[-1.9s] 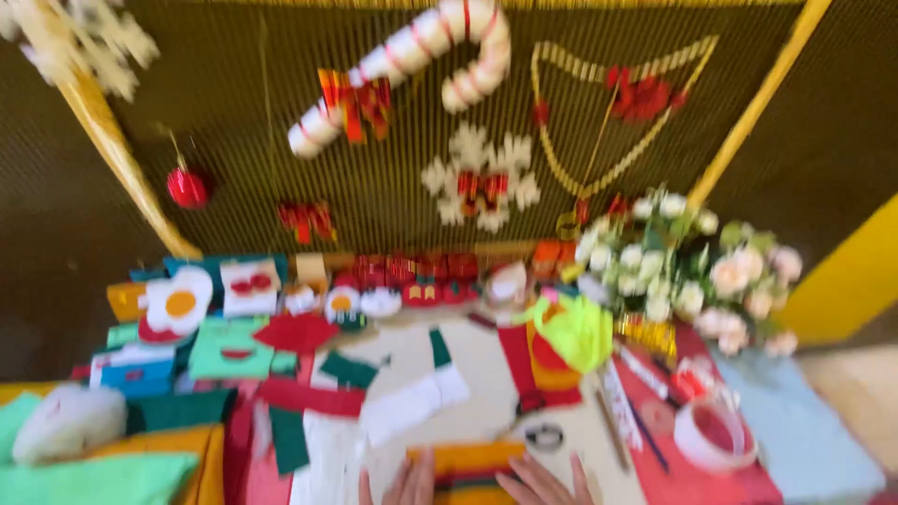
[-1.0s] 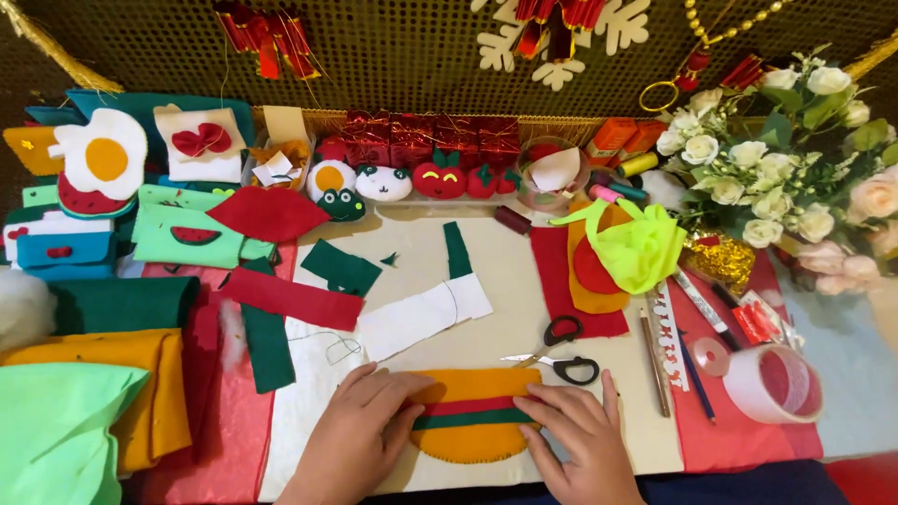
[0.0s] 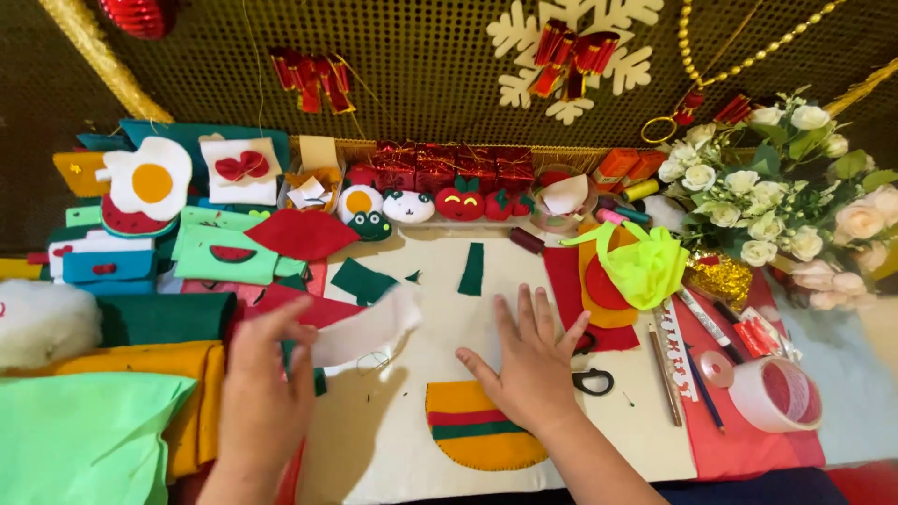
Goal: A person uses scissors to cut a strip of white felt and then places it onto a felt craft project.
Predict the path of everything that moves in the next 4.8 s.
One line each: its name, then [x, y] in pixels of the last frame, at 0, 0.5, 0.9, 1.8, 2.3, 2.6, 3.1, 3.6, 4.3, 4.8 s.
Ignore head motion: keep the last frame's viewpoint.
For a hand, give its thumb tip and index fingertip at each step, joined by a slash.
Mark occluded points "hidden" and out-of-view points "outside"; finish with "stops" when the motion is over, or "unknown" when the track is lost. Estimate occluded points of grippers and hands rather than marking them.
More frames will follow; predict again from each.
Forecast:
wide white felt piece: [365, 330] [339, 381] [323, 410] [384, 435] [480, 428] [431, 444] [396, 381] [381, 356] [422, 448] [510, 454]
left hand: [306, 352]/[310, 304] [329, 384]/[340, 372] [296, 390]/[306, 397] [346, 389]/[359, 315] [391, 410]/[390, 373] [425, 425]/[431, 367] [405, 398]/[372, 323] [376, 375]/[329, 313] [426, 474]/[419, 346] [452, 451]/[409, 375]
right hand: [459, 350]/[493, 296] [465, 306]/[420, 286] [449, 299]/[419, 298] [407, 417]/[386, 361] [469, 420]/[496, 315] [495, 447]/[504, 409] [589, 386]/[581, 352] [463, 496]/[462, 478] [452, 364]/[463, 340] [559, 455]/[585, 442]

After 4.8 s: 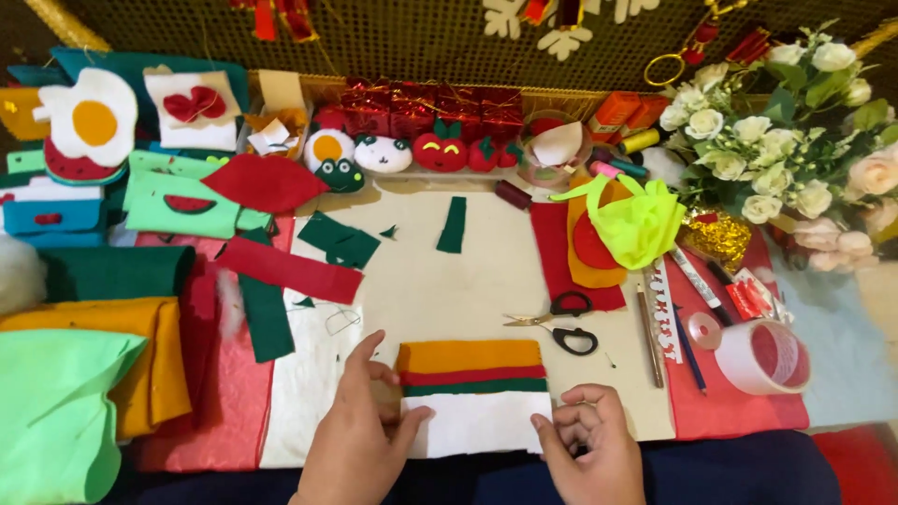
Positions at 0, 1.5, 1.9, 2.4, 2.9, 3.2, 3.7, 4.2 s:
wide white felt piece: [477, 422] [412, 388] [391, 363] [383, 346] [384, 350] [392, 354] [396, 354] [389, 350]
black-handled scissors: [558, 323] [558, 323] [564, 332] [596, 419] [464, 488] [468, 482] stops
left hand: [424, 413]/[381, 335] [409, 408]/[413, 343] [394, 393]/[379, 322] [404, 415]/[363, 321] [418, 434]/[358, 322] [421, 446]/[368, 321] stops
right hand: [537, 418]/[564, 405] [587, 351]/[585, 309] [589, 355]/[581, 316] [586, 412]/[580, 394] [477, 504]/[517, 501] outside [467, 504]/outside outside

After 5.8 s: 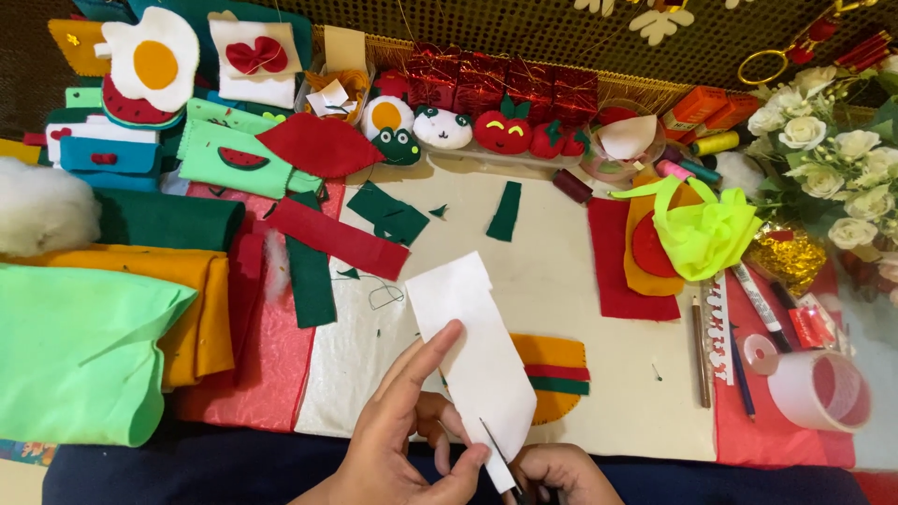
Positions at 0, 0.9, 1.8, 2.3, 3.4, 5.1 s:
wide white felt piece: [473, 356] [477, 360] [485, 367] [474, 360] [490, 387] [496, 399]
left hand: [487, 454]/[454, 326] [488, 447]/[464, 339] [486, 442]/[475, 350] [473, 418]/[474, 351] [478, 437]/[497, 367] [481, 441]/[505, 377]

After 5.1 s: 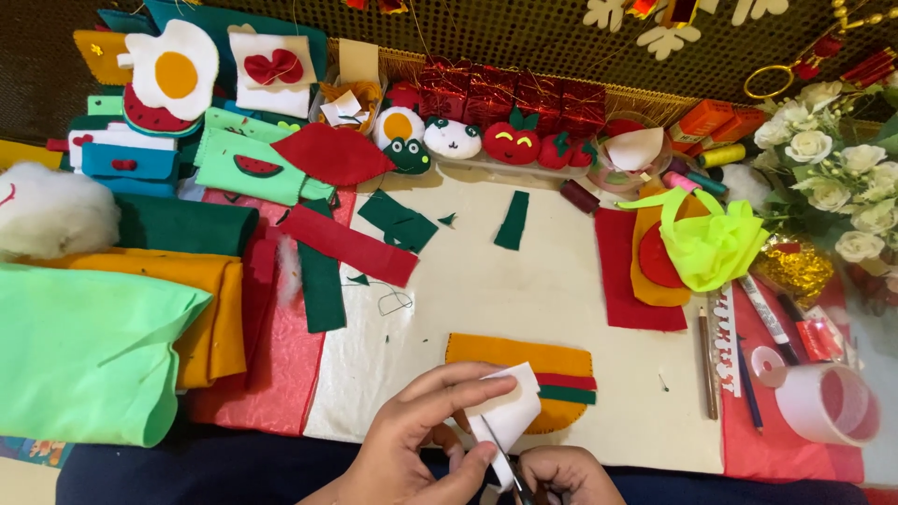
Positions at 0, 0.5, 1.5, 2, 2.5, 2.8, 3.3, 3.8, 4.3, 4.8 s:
wide white felt piece: [504, 405] [509, 414] [509, 419] [511, 425] [494, 411] [506, 431] [534, 400] [508, 424] [344, 248] [361, 233]
black-handled scissors: [515, 474] [517, 471] [517, 472] [517, 472] [631, 438] [588, 450] [610, 414] [546, 440] [550, 435] [550, 397]
orange felt burger with red and green stripes: [523, 382] [523, 382] [523, 382] [523, 382] [523, 382] [523, 382] [523, 382] [523, 382] [523, 382] [543, 343]
thin white felt strip: [498, 467] [494, 458] [493, 454] [493, 454] [473, 439] [497, 449] [419, 309] [456, 329] stops
left hand: [489, 447]/[513, 384] [490, 441]/[518, 389] [489, 438]/[520, 395] [491, 442]/[520, 402] [465, 417]/[495, 388] [480, 435]/[511, 403] [341, 296]/[343, 246] [503, 448]/[515, 365] [352, 302]/[300, 241] [475, 377]/[478, 375]
right hand: [501, 502]/outside outside/[544, 497] outside/[539, 502] outside/[551, 500] [576, 474]/[585, 413] [528, 462]/[560, 421] [557, 424]/[586, 389] [522, 465]/[542, 429] [529, 449]/[541, 400] [549, 399]/[557, 382]

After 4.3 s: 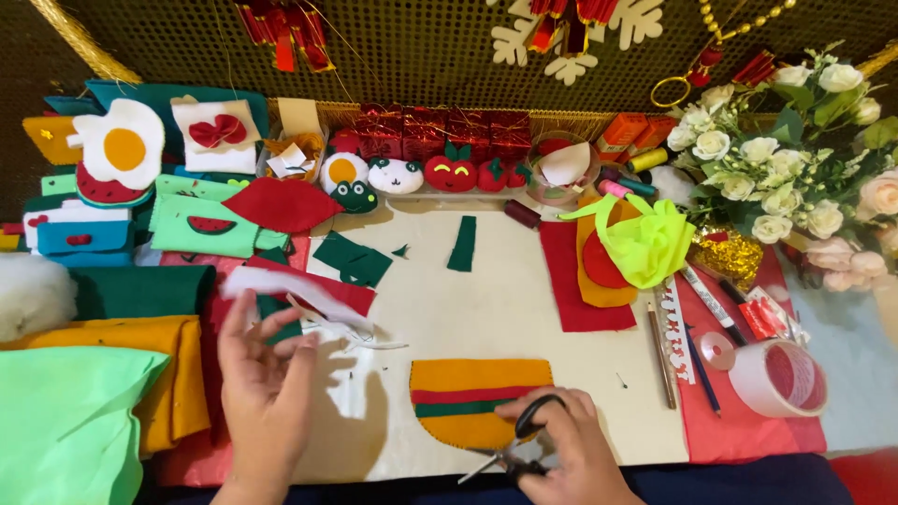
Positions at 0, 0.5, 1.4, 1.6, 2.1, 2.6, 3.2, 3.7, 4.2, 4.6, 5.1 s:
wide white felt piece: [297, 293] [313, 276] [313, 276] [313, 276] [310, 272] [408, 335] [474, 352] [439, 371] [441, 362] [437, 357] [421, 369]
black-handled scissors: [516, 446] [517, 409] [500, 376] [501, 376] [506, 368] [529, 382] [495, 403] [487, 410] [495, 405] [503, 404] [517, 403]
orange felt burger with red and green stripes: [480, 401] [485, 357] [479, 321] stops
left hand: [307, 344]/[252, 292] [439, 399]/[442, 397] [360, 329]/[357, 301] [359, 317]/[357, 313] [349, 303]/[348, 303] [395, 389]/[394, 387] [467, 438]/[451, 396] [440, 389]/[436, 363] [448, 405]/[438, 358] [446, 411]/[424, 345] [434, 414]/[406, 342]
right hand: [499, 463]/[503, 413] [516, 411]/[521, 393] [497, 392]/[505, 356] [495, 391]/[507, 355] [489, 382]/[514, 349] [493, 395]/[519, 362] [465, 424]/[486, 392] [458, 432]/[486, 402] [459, 425]/[490, 399] [466, 419]/[497, 391] [495, 419]/[482, 403]

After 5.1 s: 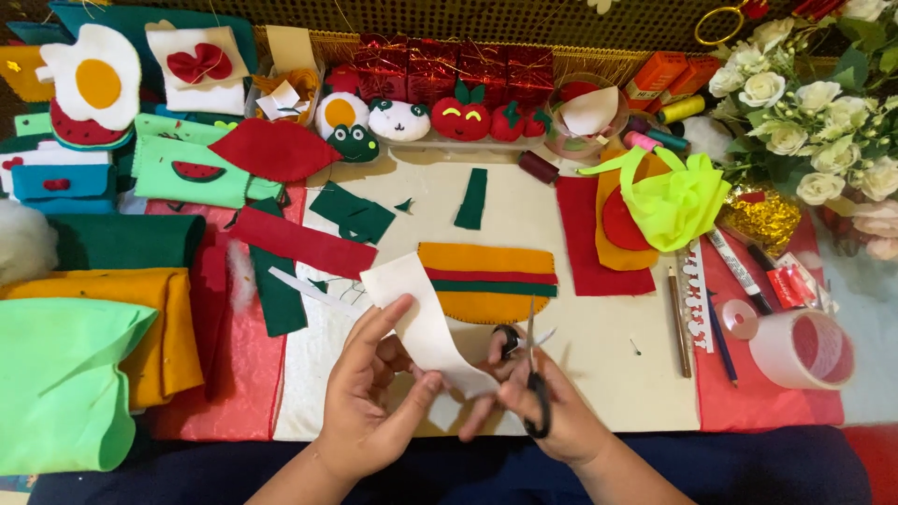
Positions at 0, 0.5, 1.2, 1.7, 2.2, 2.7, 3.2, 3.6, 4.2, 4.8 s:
wide white felt piece: [425, 330] [433, 347] [418, 333] [379, 319] [389, 321] [387, 322] [380, 323] [396, 331] stops
black-handled scissors: [528, 368] [512, 371] [515, 389] [503, 430] [497, 431] [495, 431] stops
left hand: [438, 377]/[409, 301] [432, 368]/[422, 313] [445, 383]/[410, 303] [419, 379]/[356, 291] [427, 382]/[367, 294] [427, 383]/[367, 295] [424, 384]/[359, 296] [438, 394]/[380, 307] [441, 396]/[385, 308] [429, 387]/[389, 311]
right hand: [504, 384]/[489, 366] [480, 381]/[459, 359] [468, 413]/[501, 378] [468, 469]/[505, 454] [465, 470]/[508, 457] [464, 471]/[514, 457] [465, 471]/[525, 453] [469, 473]/[488, 446] [469, 473]/[519, 446] [466, 472]/[526, 443]

